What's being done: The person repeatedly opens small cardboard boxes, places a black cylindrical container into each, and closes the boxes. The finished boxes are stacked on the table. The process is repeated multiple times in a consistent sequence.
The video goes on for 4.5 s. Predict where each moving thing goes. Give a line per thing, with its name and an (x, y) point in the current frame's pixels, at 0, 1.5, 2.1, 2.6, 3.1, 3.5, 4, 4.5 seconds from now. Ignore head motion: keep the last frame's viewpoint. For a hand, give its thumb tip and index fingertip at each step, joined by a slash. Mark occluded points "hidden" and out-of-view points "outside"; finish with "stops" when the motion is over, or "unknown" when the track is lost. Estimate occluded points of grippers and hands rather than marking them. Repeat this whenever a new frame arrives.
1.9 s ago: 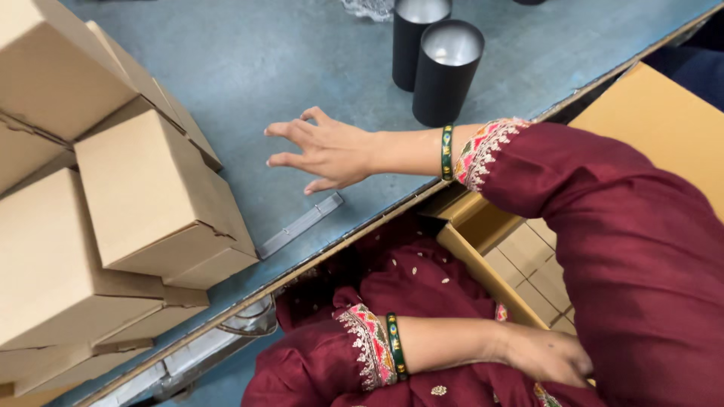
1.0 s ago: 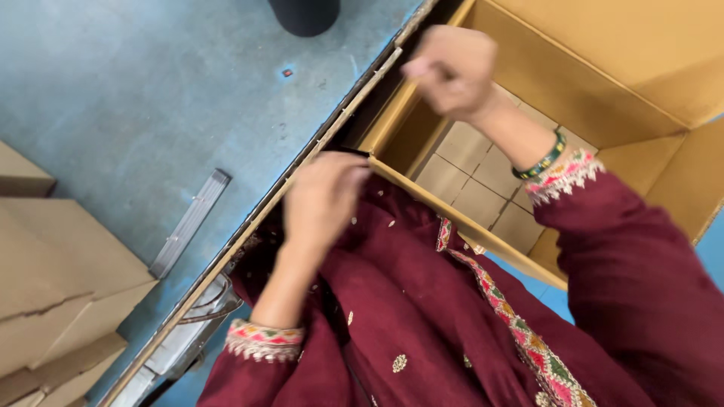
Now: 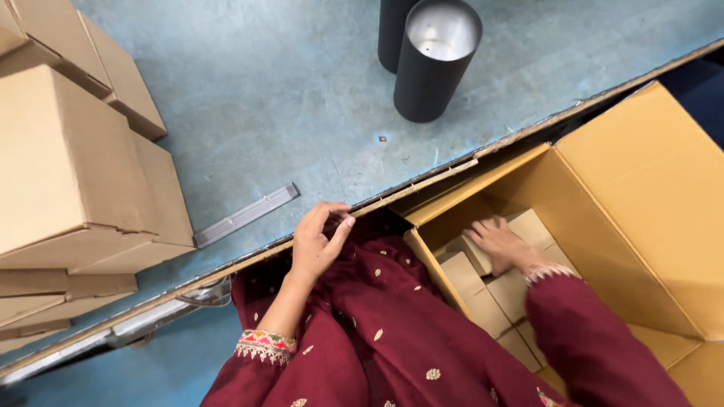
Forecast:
small cardboard box: (475, 252) (347, 148) (346, 154) (345, 145) (352, 136) (354, 141) (338, 130) (361, 125)
clear plastic bag: hidden hidden hidden hidden hidden (298, 125) (298, 125) (363, 111)
left hand: (351, 219)/(346, 209) (348, 167)/(323, 138) (348, 163)/(327, 133) (341, 183)/(338, 169) (335, 151)/(321, 151) (323, 85)/(316, 78) (269, 102)/(273, 92) (355, 114)/(352, 112)
right hand: (493, 273)/(464, 228) (331, 108)/(313, 85) (337, 118)/(307, 82) (341, 144)/(345, 70) outside outside (345, 143)/(326, 115) (397, 95)/(396, 77)

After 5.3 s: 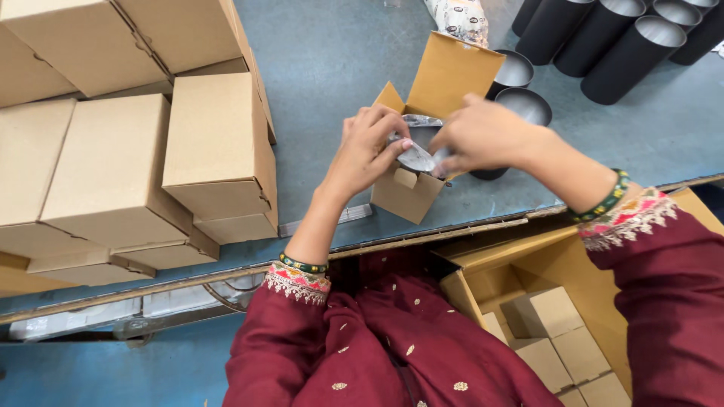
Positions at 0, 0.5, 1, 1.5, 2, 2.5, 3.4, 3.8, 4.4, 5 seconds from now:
black cylindrical container: (419, 145) (418, 133) (609, 112) (497, 167) (510, 137) stops
clear plastic bag: (414, 149) (403, 153) (426, 134) (430, 141) (444, 149) (413, 164) hidden hidden hidden hidden
left hand: (410, 147)/(405, 137) (432, 182)/(390, 91) (431, 187)/(401, 102) (418, 170)/(415, 161) (433, 125)/(454, 82) (420, 145)/(421, 144) (433, 199)/(420, 157) (409, 190)/(401, 170) (397, 155)/(397, 149) (411, 177)/(396, 159)
right hand: (442, 173)/(437, 157) (433, 166)/(435, 156) (623, 128)/(645, 113) (495, 171)/(501, 162) (449, 182)/(487, 112) (423, 194)/(448, 142) (443, 104)/(440, 108) (420, 162)/(420, 148) (430, 148)/(431, 142) (412, 187)/(423, 164)

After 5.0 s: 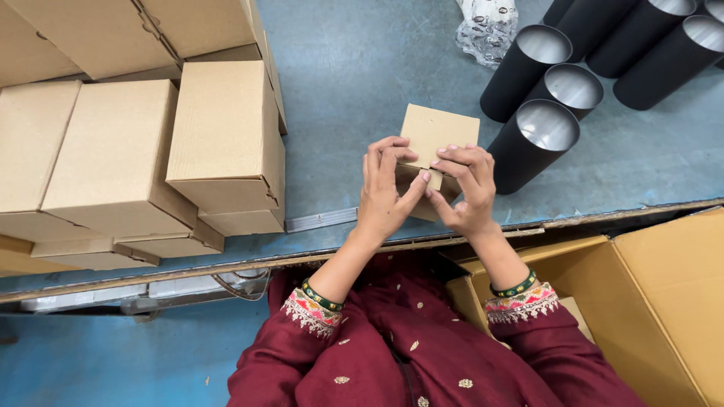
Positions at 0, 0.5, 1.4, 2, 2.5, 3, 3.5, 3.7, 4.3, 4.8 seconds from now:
small cardboard box: (436, 156) (433, 156) (286, 56) outside outside stops
small cardboard box: (498, 337) (498, 337) (498, 337) (498, 337) (498, 337) (498, 337) (468, 338) (478, 329) (516, 323) (497, 238)
flat grey metal cutter: (322, 219) (322, 219) (322, 219) (322, 219) (322, 219) (322, 219) (322, 219) (322, 219) (322, 219) (329, 204)
left hand: (424, 177)/(410, 157) (414, 198)/(396, 163) (389, 170)/(349, 127) (350, 222)/(346, 200) (366, 254)/(368, 239) (382, 218)/(383, 213) (359, 220)/(357, 214) (362, 222)/(360, 216) (397, 229)/(397, 222) (403, 211)/(396, 189)
right hand: (424, 187)/(437, 164) (451, 169)/(449, 119) (340, 123)/(414, 44) outside/(4, 117) (319, 252)/(324, 244) (576, 314)/(578, 312) (440, 355)/(478, 324) (442, 343)/(483, 311) (497, 322)/(543, 298) (555, 252)/(592, 173)

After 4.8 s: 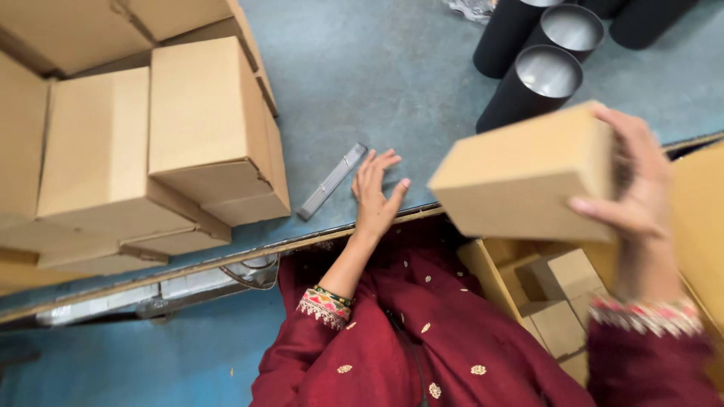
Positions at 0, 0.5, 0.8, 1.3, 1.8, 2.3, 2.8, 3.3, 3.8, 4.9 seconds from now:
small cardboard box: (526, 179) (406, 124) (406, 119) (401, 127) (406, 124) (402, 130) (411, 135) (409, 140) (409, 142) (402, 139)
left hand: (405, 183)/(396, 161) (403, 184)/(387, 152) (419, 173)/(413, 133) (428, 208)/(407, 175) (425, 157)/(405, 125) (414, 191)/(417, 178) (407, 186)/(414, 182) (404, 169)/(381, 147) (411, 149)/(407, 98) outside
right hand: (565, 202)/(597, 117) (422, 73)/(424, 51) (401, 82)/(387, 73) (391, 115)/(379, 78) (408, 99)/(385, 77) (412, 143)/(385, 76) (421, 144)/(390, 89) (423, 151)/(389, 88) (413, 170)/(434, 66) (420, 75)/(410, 77)

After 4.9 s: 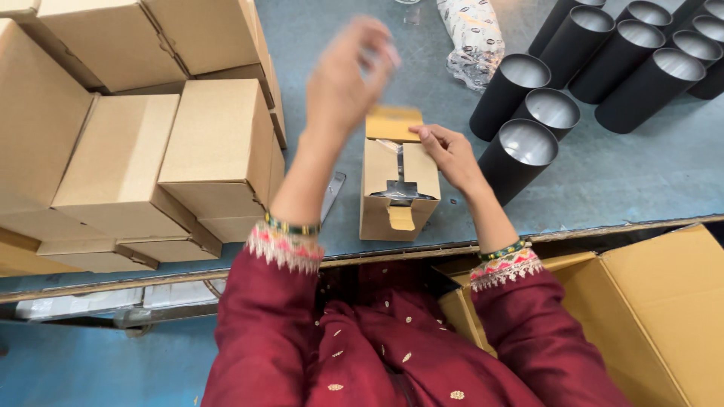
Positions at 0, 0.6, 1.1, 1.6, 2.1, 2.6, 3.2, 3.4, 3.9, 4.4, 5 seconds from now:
black cylindrical container: hidden (374, 176) (374, 176) (374, 176) (374, 176) (381, 175) (395, 160) (428, 115) (592, 128) (598, 152) (595, 138)
clear plastic bag: hidden (372, 173) (372, 173) (372, 173) (396, 162) (381, 167) (397, 162) (415, 166) (449, 159) (408, 195) (391, 198)
left hand: (388, 60)/(378, 42) (354, 151)/(364, 131) (343, 146)/(352, 135) (354, 172)/(360, 159) (406, 183)/(399, 176) (382, 191)/(378, 168) (424, 212)/(369, 142) (422, 214)/(370, 142) (408, 170)/(433, 150) (394, 203)/(396, 204) (291, 160)/(304, 149)
right hand: (420, 131)/(413, 130) (390, 165)/(413, 120) (405, 169)/(411, 125) (436, 193)/(437, 160) (420, 180)/(415, 177) (403, 197)/(399, 190) (414, 172)/(415, 170) (477, 95)/(485, 88) outside/(723, 64) (615, 134)/(618, 129) (478, 193)/(480, 177)

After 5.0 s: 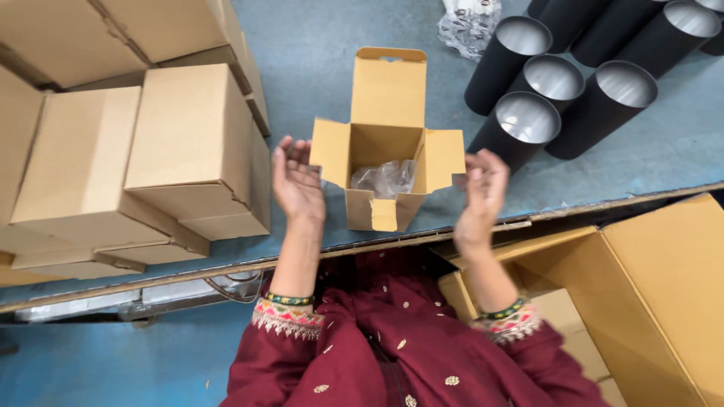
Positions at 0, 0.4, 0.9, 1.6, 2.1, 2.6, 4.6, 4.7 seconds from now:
left hand: (278, 146)/(291, 134) (375, 140)/(374, 118) (375, 194)/(387, 170) (374, 189)/(379, 177) (373, 191)/(383, 187) (391, 218)/(383, 187) (330, 246)/(306, 229) (352, 253)/(335, 237)
right hand: (475, 170)/(477, 153) (425, 140)/(417, 123) (427, 128)/(424, 118) (426, 214)/(422, 135) (389, 207)/(413, 143) (391, 195)/(409, 155) (589, 389)/(600, 390) (540, 367)/(567, 363)

